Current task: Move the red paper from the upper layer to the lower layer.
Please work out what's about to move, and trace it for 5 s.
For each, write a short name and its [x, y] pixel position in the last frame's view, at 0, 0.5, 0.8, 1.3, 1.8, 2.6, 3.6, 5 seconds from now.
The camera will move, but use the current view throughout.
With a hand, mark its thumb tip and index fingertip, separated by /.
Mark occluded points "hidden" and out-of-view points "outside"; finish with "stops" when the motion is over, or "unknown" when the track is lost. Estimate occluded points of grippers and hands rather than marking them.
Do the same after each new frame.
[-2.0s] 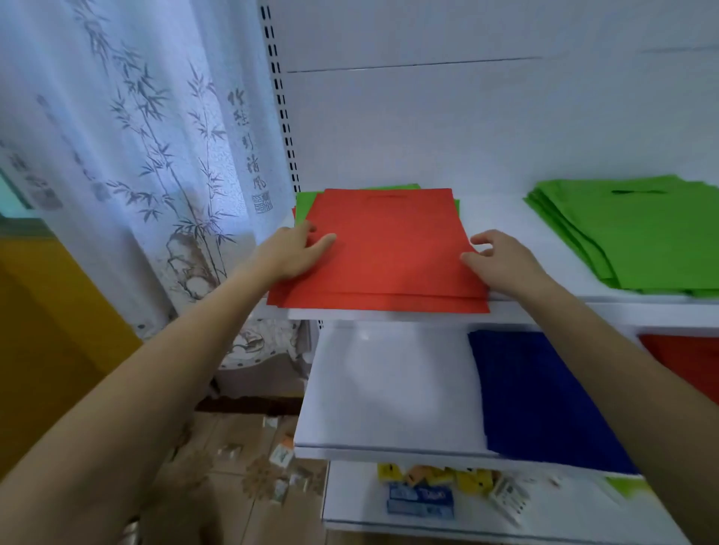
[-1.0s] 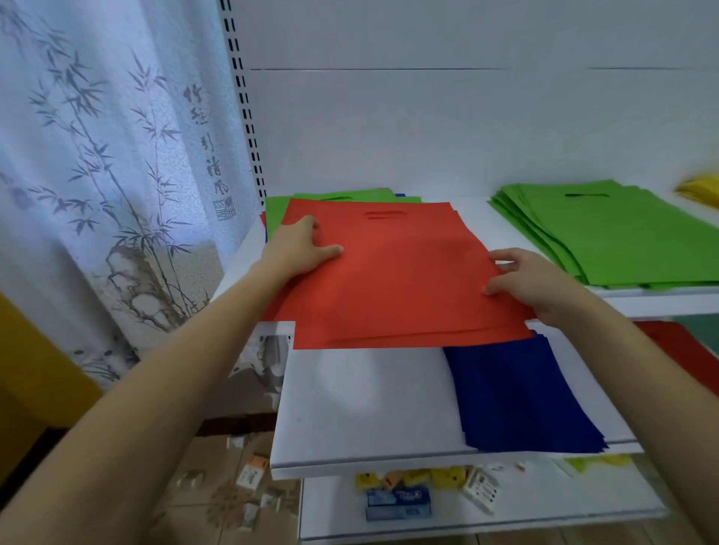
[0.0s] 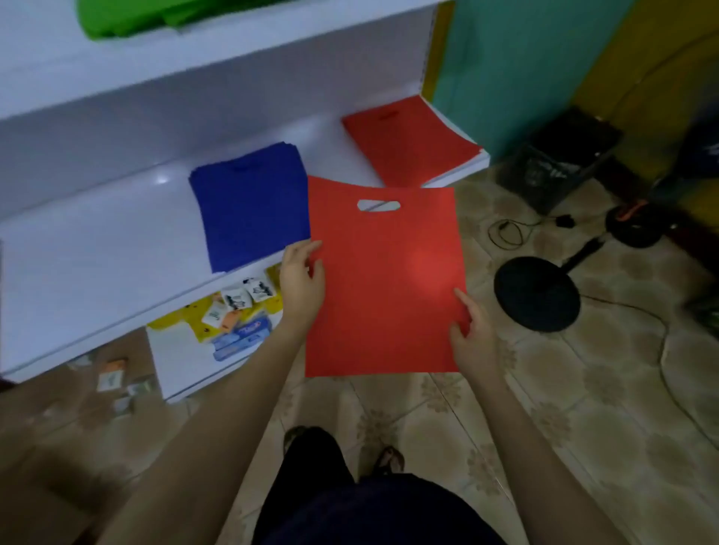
red paper bags: [384, 281] [451, 242] [453, 189] [421, 137] [410, 139] stops
left hand: [314, 259]/[318, 242] [394, 222]/[398, 211] [397, 184]/[399, 172] [379, 142]/[373, 131] [386, 169]/[374, 162] [100, 463]/[55, 444] outside outside
right hand: [454, 320]/[453, 285] [516, 267]/[512, 243] [512, 200]/[506, 179] [475, 131]/[461, 119] [466, 156]/[449, 153] [294, 359]/[261, 361] outside [50, 83]/outside

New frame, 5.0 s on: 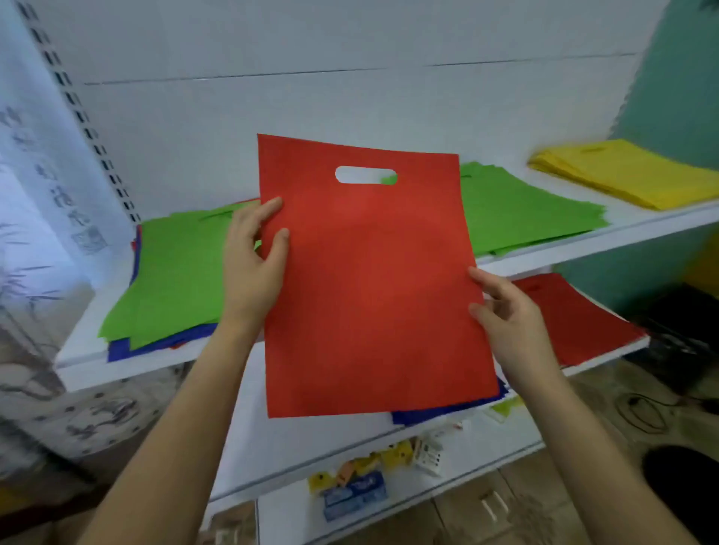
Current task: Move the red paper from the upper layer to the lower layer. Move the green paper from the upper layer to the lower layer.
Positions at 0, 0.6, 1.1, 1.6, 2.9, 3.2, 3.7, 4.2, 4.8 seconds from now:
red paper bag: [373, 281] [646, 484] [648, 389] [593, 310] [533, 305] stops
green paper bags: [182, 273] [182, 273] [182, 273] [182, 273] [182, 273] [182, 273] [182, 273] [261, 258] [287, 258]
left hand: [283, 230]/[279, 199] [537, 423]/[535, 402] [561, 357]/[558, 347] [538, 307]/[530, 301] [476, 527]/[437, 506] [331, 384]/[300, 366] [172, 283]/[151, 271] [189, 280]/[173, 257] [195, 284]/[199, 264]
right hand: [469, 301]/[461, 267] outside/[716, 485] [711, 422]/[689, 404] [637, 315]/[621, 304] [574, 526]/[534, 513] [424, 362]/[391, 353] [305, 253]/[301, 234] [303, 266]/[328, 233] [325, 259]/[354, 242]

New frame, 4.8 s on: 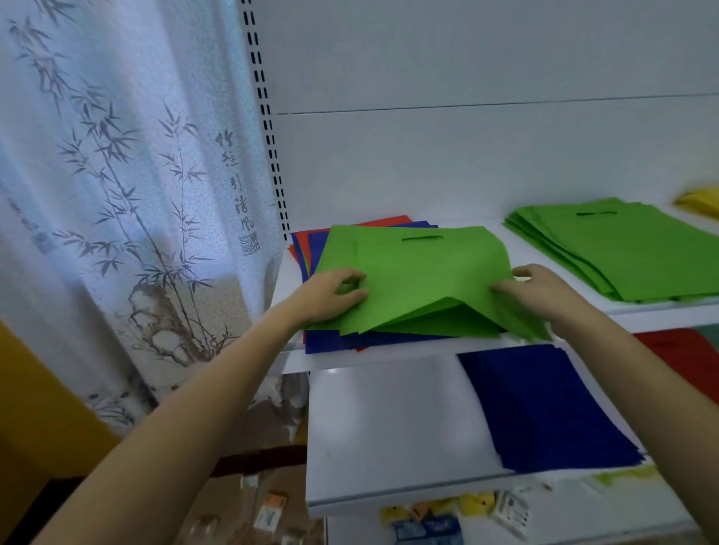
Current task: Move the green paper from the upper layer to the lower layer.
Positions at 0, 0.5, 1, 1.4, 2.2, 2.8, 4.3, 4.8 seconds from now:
green paper bags: [425, 278] [433, 292] [543, 236] [618, 242] stops
green paper bag: [339, 249] [339, 249] [339, 249] [339, 249] [386, 285] [406, 289] [640, 235] [631, 245]
left hand: [365, 293]/[362, 274] [376, 271]/[357, 249] [478, 223]/[467, 188] [569, 228]/[548, 202] [447, 232]/[435, 219] [349, 277]/[323, 258] [559, 220]/[536, 196] [577, 230]/[545, 212]
right hand: [490, 284]/[512, 270] [509, 313]/[522, 282] [654, 252]/[650, 212] outside [577, 242]/[558, 222] [470, 285]/[475, 264] outside/[713, 208] [716, 236]/[698, 215]

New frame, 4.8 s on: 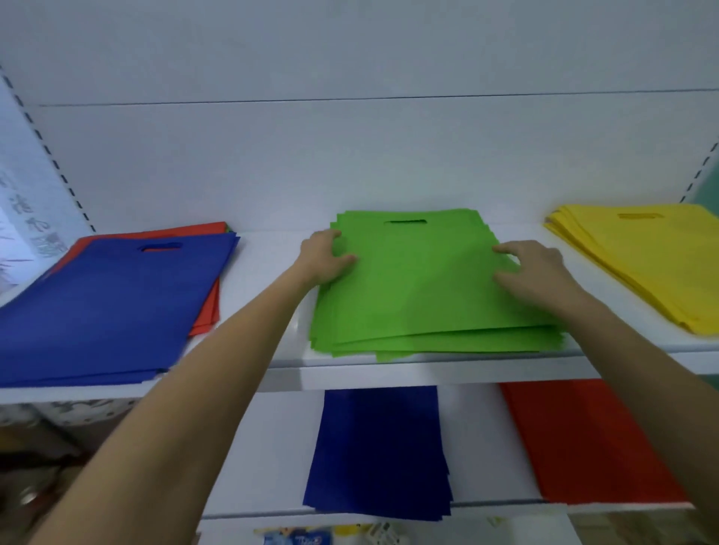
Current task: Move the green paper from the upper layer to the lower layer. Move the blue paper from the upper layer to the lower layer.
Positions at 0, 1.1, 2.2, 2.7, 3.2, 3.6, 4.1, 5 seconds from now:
blue paper bags: [118, 303] [172, 307] [158, 322] outside outside [380, 438] [379, 447] [379, 447]
left hand: [356, 253]/[337, 228] [58, 299]/[61, 270] [61, 280]/[74, 251] outside [294, 526]/[303, 497] [328, 418]/[333, 395] [314, 447]/[319, 424] outside/[14, 256]
right hand: [494, 271]/[492, 244] [160, 324]/[205, 286] [165, 348]/[173, 304] outside outside [437, 469]/[436, 445] [409, 529]/[408, 492] [133, 325]/[144, 281]

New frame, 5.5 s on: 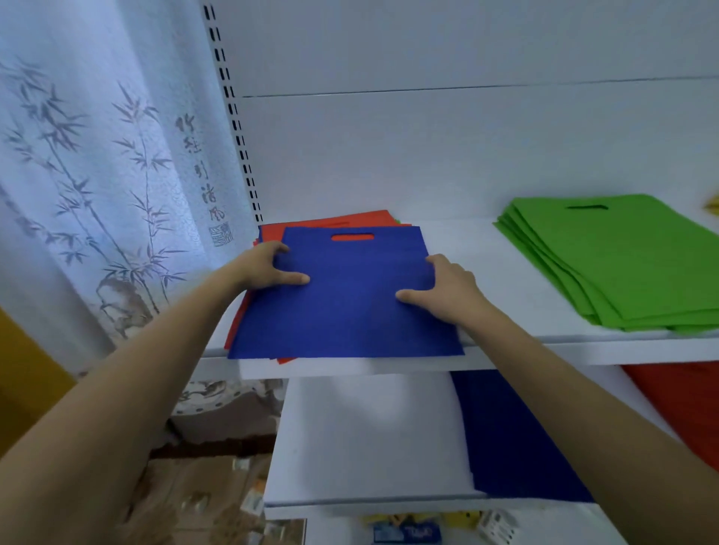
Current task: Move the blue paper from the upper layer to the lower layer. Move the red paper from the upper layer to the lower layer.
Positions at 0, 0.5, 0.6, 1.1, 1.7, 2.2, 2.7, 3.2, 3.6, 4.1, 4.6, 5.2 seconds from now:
blue paper bag: [348, 290] [356, 300] [354, 300] [413, 324] [552, 542] [511, 439] [515, 419] [530, 423] stops
red paper bags: [343, 220] [343, 220] [343, 220] [343, 220] [343, 220] [343, 220] [343, 220] [343, 220] [343, 220] [366, 272] [377, 273] [383, 274]
left hand: [306, 280]/[287, 250] [300, 265]/[290, 247] [294, 262]/[289, 240] [388, 308]/[380, 272] [562, 540]/[543, 497] [491, 410]/[481, 383] [500, 416]/[487, 391] [520, 434]/[510, 410] [311, 293]/[304, 273] [312, 293]/[299, 273] [317, 286]/[300, 264] [325, 267]/[315, 250]
right hand: [395, 290]/[426, 255] [405, 292]/[427, 248] [421, 283]/[428, 242] [603, 375]/[598, 327] outside [619, 453]/[603, 427] [619, 472]/[602, 444] [594, 466]/[556, 437] [463, 280]/[448, 254] [438, 272]/[445, 263] [450, 282]/[454, 263] [465, 303]/[466, 255]

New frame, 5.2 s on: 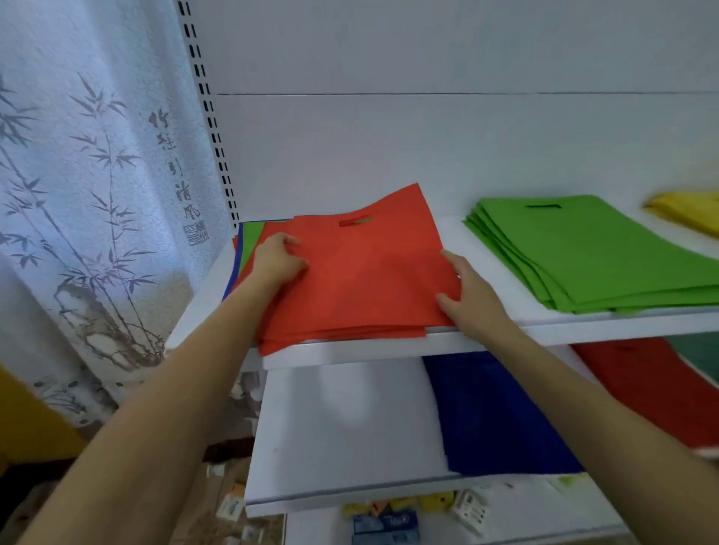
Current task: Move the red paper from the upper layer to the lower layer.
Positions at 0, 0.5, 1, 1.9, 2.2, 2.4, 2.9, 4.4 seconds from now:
red paper bags: [362, 270] [485, 297] outside [634, 403] [602, 396] [596, 373] stops
left hand: [306, 263]/[296, 247] [449, 327]/[447, 277] outside [648, 384]/[634, 368] [638, 383]/[615, 371] [640, 393]/[619, 379] outside/[653, 533] [265, 263]/[262, 249]
right hand: [440, 294]/[439, 249] [647, 421]/[643, 379] outside outside outside outside outside/[714, 524] [371, 287]/[394, 267]

